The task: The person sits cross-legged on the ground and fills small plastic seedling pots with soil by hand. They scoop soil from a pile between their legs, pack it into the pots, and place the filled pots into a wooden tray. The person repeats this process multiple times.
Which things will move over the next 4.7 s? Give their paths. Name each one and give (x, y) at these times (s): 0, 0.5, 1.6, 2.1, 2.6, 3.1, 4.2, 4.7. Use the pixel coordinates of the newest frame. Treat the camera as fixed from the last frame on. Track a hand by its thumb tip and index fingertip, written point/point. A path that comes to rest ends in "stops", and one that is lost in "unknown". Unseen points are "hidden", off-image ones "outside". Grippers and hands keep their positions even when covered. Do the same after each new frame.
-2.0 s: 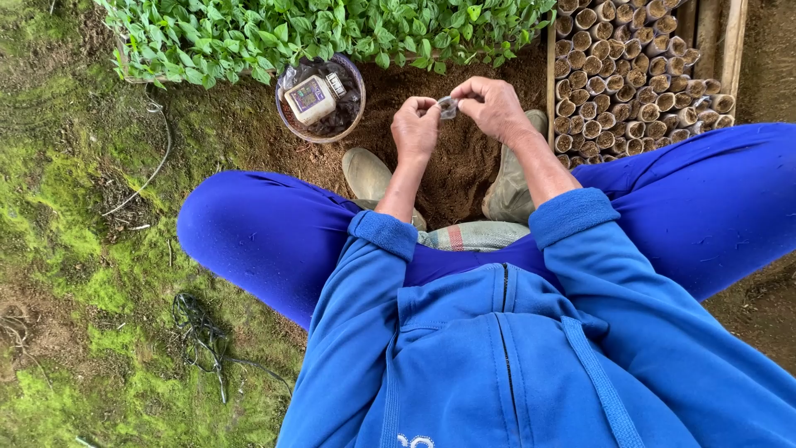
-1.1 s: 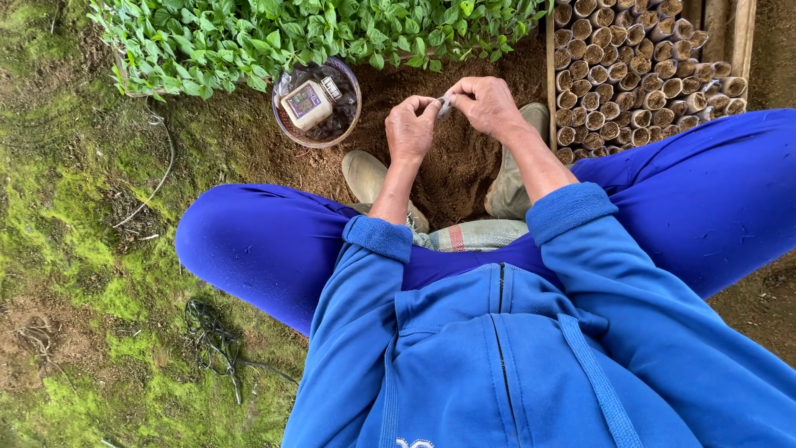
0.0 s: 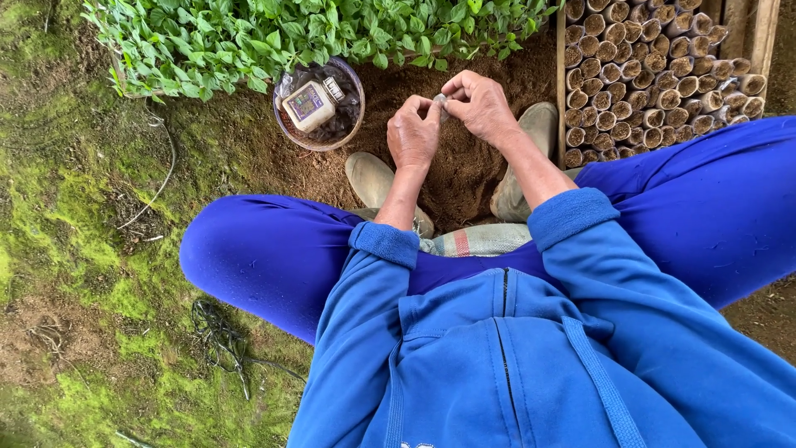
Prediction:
right hand: (444, 104)/(446, 95) (455, 87)/(451, 83) (459, 95)/(455, 82) (470, 119)/(447, 91) (467, 116)/(450, 90) (455, 109)/(451, 101) (456, 106)/(452, 97) (462, 100)/(457, 90)

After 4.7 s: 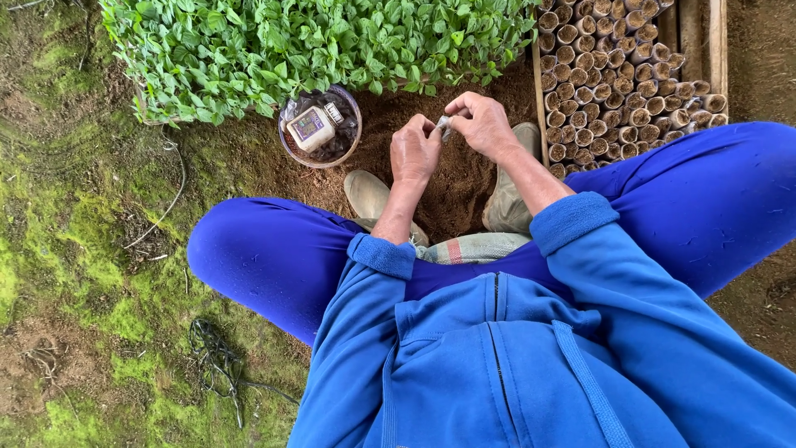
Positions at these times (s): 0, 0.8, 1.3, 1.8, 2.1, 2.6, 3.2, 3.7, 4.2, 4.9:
left hand: (436, 134)/(434, 136) (427, 119)/(429, 121) (431, 116)/(428, 120) (435, 120)/(435, 121) (437, 121)/(437, 121) (438, 121)/(441, 118) (440, 119)/(441, 122) (430, 118)/(445, 118) (441, 117)/(444, 105) (424, 112)/(428, 103)
right hand: (452, 123)/(448, 114) (446, 176)/(443, 168) (465, 111)/(463, 105) (465, 122)/(449, 95) (470, 131)/(450, 103) (450, 123)/(446, 111) (459, 109)/(453, 108) (455, 125)/(448, 121) (461, 107)/(452, 104) (457, 115)/(458, 98)

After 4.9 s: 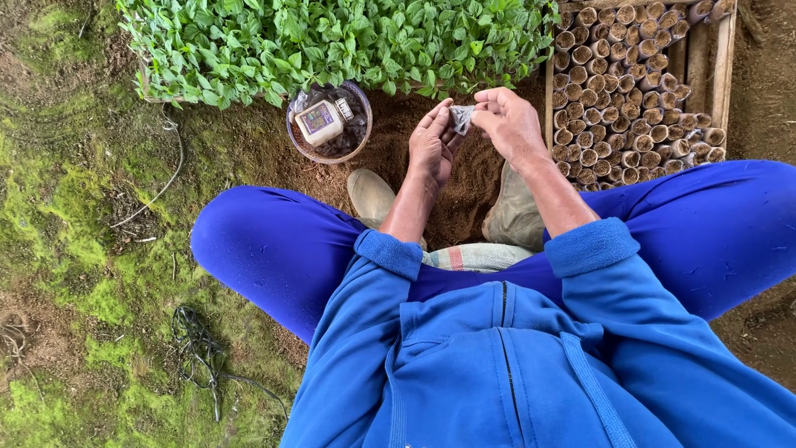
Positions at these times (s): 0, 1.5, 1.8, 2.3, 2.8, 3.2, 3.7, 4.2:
small translucent plastic seedling pot: (461, 118) (462, 123) (460, 123) (450, 121) (443, 115) (443, 119) stops
left hand: (442, 110)/(446, 101) (445, 111)/(449, 107) (443, 112)/(449, 108) (433, 113)/(442, 106) (425, 109)/(433, 101) (427, 110)/(432, 105) (426, 109)/(432, 106) (432, 113)/(435, 111)
right hand: (477, 115)/(479, 99) (461, 121)/(460, 108) (457, 122)/(458, 106) (472, 108)/(469, 96) (450, 193)/(450, 177) (461, 158)/(460, 153) (477, 119)/(470, 108) (468, 124)/(454, 103)

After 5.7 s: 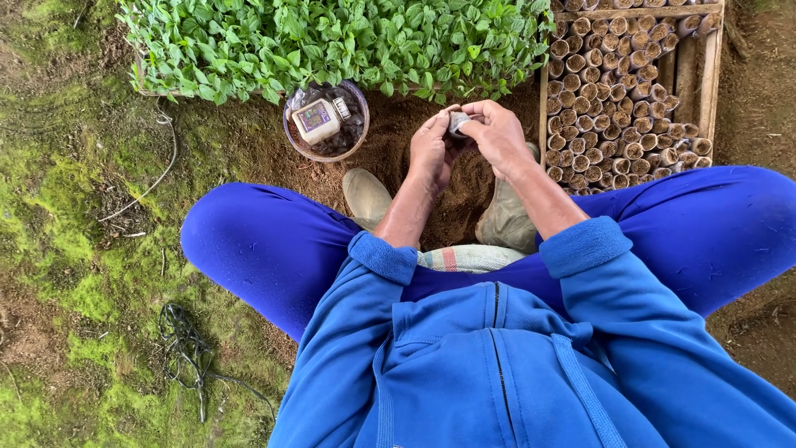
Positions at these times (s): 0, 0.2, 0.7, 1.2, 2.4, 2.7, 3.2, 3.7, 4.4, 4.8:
small translucent plastic seedling pot: (458, 124) (459, 123) (462, 121) (462, 119) (450, 114) (453, 115) (451, 118) (430, 105) (427, 117) (429, 124)
left hand: (441, 110)/(451, 106) (443, 110)/(452, 104) (446, 110)/(456, 100) (446, 110)/(453, 99) (431, 110)/(439, 102) (431, 110)/(439, 103) (430, 110)/(437, 104) (410, 97)/(423, 88) (409, 104)/(423, 98) (414, 106)/(425, 102)
right hand: (460, 123)/(462, 108) (459, 120)/(464, 104) (460, 111)/(465, 101) (465, 109)/(465, 98) (457, 124)/(462, 123) (453, 129)/(457, 116) (455, 132)/(451, 124) (468, 176)/(488, 181) (430, 170)/(451, 165) (432, 169)/(437, 168)

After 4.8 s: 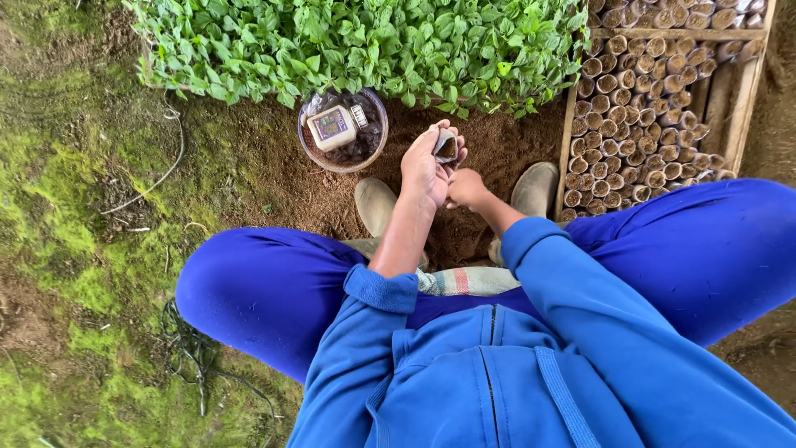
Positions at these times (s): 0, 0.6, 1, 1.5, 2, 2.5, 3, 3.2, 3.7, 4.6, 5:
small translucent plastic seedling pot: (445, 147) (450, 149) (450, 150) (454, 148) stops
left hand: (430, 127)/(443, 123) (432, 133)/(438, 131) (431, 136)/(435, 134) (434, 136)/(434, 132) (435, 136)/(434, 132) (438, 137)/(437, 133) (447, 138)/(453, 132) stops
right hand: (442, 184)/(447, 182) (479, 152)/(476, 142) (473, 159)/(466, 144) (482, 161)/(466, 142) (486, 164)/(467, 140) (472, 162)/(461, 148) (462, 161)/(463, 145) (462, 160)/(461, 146) (455, 157)/(461, 142) stops

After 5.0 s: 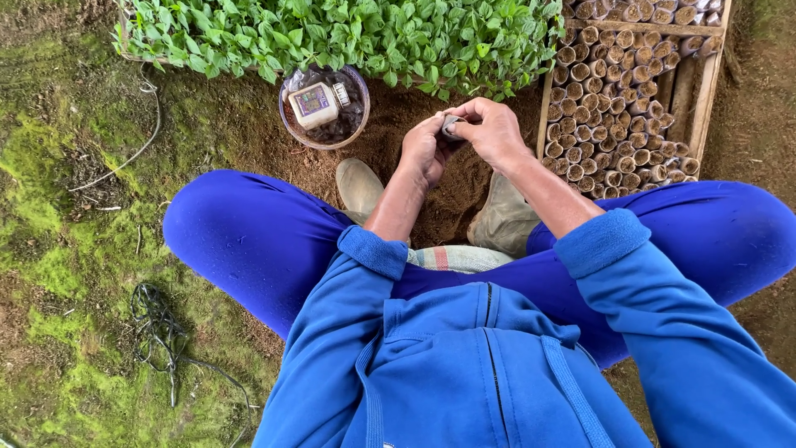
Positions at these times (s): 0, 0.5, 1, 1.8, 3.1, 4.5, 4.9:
small translucent plastic seedling pot: (451, 128) (430, 111) (432, 111) (440, 127) (440, 136) (448, 133) (448, 133)
left hand: (438, 113)/(449, 112) (406, 100)/(420, 96) (410, 95)/(425, 93) (420, 111)/(431, 109) (431, 115)/(439, 113) (434, 117)/(445, 114) (435, 116)/(446, 114)
right hand: (449, 129)/(453, 113) (473, 133)/(478, 127) (443, 112)/(467, 103) (456, 143)/(456, 138) (455, 137)/(439, 126) (444, 138)/(444, 117) (447, 128)/(445, 115)

